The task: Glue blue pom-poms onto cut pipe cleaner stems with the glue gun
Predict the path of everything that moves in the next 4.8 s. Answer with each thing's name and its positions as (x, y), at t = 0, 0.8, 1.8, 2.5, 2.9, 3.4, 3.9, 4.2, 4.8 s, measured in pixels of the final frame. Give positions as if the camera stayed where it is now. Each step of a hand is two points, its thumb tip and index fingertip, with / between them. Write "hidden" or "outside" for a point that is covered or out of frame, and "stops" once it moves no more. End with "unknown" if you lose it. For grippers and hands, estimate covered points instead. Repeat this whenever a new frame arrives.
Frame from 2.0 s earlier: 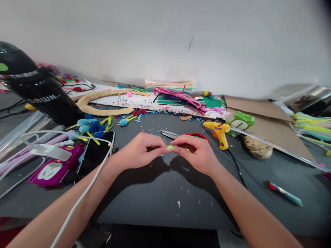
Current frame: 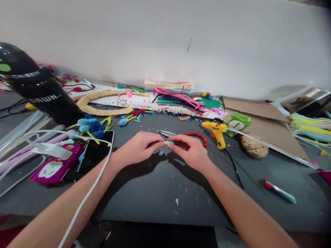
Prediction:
yellow-green pipe cleaner stem with blue pom-pom: (167, 143) (167, 139) (143, 116) (153, 123) (150, 124) (164, 135) (159, 128) (150, 122) (147, 120)
left hand: (165, 144)/(163, 149) (173, 153)/(170, 150) (149, 118)/(147, 131) (160, 129)/(155, 135) (160, 127)/(165, 131) (174, 144)/(166, 147) (171, 138)/(167, 140) (163, 130)/(161, 133) (162, 128)/(158, 131)
right hand: (169, 147)/(167, 141) (162, 161)/(158, 156) (184, 131)/(186, 147) (209, 120)/(186, 117) (222, 119)/(188, 116) (226, 121)/(186, 117) (226, 119)/(186, 116) (228, 117)/(196, 127) (235, 123)/(212, 144)

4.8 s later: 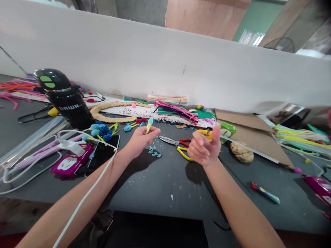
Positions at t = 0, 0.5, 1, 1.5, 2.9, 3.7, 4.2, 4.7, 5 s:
yellow-green pipe cleaner stem with blue pom-pom: (149, 125) (151, 127) (155, 130) (156, 131) (162, 144) (154, 130) (157, 137) (160, 144) (149, 128)
left hand: (160, 131)/(158, 134) (163, 133)/(160, 136) (165, 137)/(162, 141) (163, 133)/(159, 143) (170, 155)/(169, 158) (161, 131)/(155, 142) unknown
right hand: (215, 127)/(199, 144) (168, 143)/(168, 145) (175, 139)/(176, 142) (177, 136)/(179, 144) (154, 173)/(157, 177) (153, 176)/(156, 179) (152, 177)/(155, 180) (152, 175)/(157, 175) (163, 158)/(167, 162)

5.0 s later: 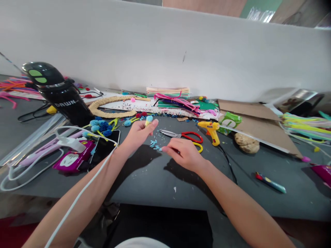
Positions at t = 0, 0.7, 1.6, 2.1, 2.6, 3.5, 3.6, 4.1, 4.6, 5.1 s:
yellow-green pipe cleaner stem with blue pom-pom: (148, 121) (158, 127) (159, 125) (160, 125) (161, 126) (160, 126) (162, 128) (168, 135) (174, 139) (167, 131)
left hand: (158, 123)/(152, 135) (164, 134)/(158, 138) (160, 128)/(161, 134) (161, 128)/(162, 135) (162, 130)/(162, 136) (167, 136)/(167, 130) (170, 139)/(171, 131) (176, 151)/(175, 149) (179, 153)/(176, 156) (175, 140)/(174, 142)
right hand: (164, 151)/(169, 155) (182, 128)/(183, 132) (204, 140)/(220, 148) (203, 132)/(213, 137) unknown

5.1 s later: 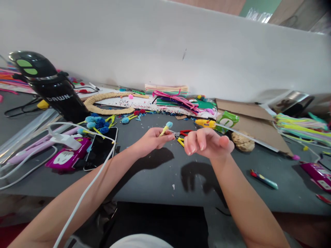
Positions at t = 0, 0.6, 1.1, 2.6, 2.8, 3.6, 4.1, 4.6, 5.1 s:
yellow-green pipe cleaner stem with blue pom-pom: (167, 128) (173, 138) (163, 128) (122, 105) (122, 105) (137, 108) (158, 120) (161, 126) (160, 126)
left hand: (175, 138)/(174, 140) (181, 152)/(178, 153) (174, 137)/(170, 140) (138, 108)/(133, 110) (138, 109)/(133, 109) (142, 121)/(145, 111) (156, 135)/(166, 125) (159, 139)/(170, 132) (158, 139)/(169, 133)
right hand: (230, 136)/(204, 151) (207, 142)/(196, 158) (226, 150)/(207, 161) (194, 156)/(190, 156) (217, 166)/(189, 150) (182, 140)/(177, 138) (169, 138)/(169, 127) (172, 133)/(170, 134) (180, 134)/(176, 127)

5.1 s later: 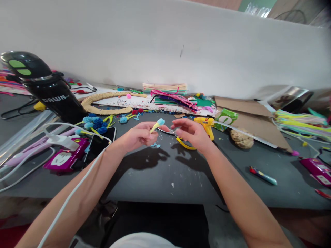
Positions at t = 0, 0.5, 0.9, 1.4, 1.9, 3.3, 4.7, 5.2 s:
yellow-green pipe cleaner stem with blue pom-pom: (157, 125) (159, 128) (153, 120) (154, 117) (144, 110) (151, 115) (160, 121) (160, 121)
yellow hot glue gun: (206, 124) (206, 124) (206, 124) (206, 124) (206, 124) hidden (184, 130) (183, 130)
left hand: (155, 137)/(166, 132) (157, 139)/(167, 135) (157, 124)/(157, 125) (159, 123)/(161, 126) (150, 114)/(153, 120) (155, 120)/(154, 129) (157, 125)/(156, 129) (156, 125)/(156, 129)
right hand: (177, 132)/(173, 125) (184, 124)/(182, 125) (204, 143)/(202, 146) (167, 165)/(159, 161) (190, 146)/(182, 140) unknown

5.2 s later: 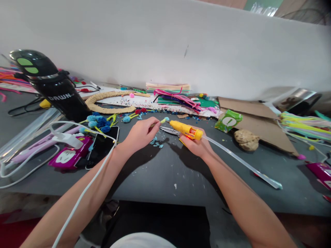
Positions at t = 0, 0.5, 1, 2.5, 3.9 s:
yellow hot glue gun: (188, 131) (189, 131) (190, 131) (206, 122) (206, 122)
right hand: (182, 136)/(183, 138) (182, 136)/(184, 139) (183, 135)/(185, 138) (203, 148)/(211, 151) (168, 143)/(159, 142)

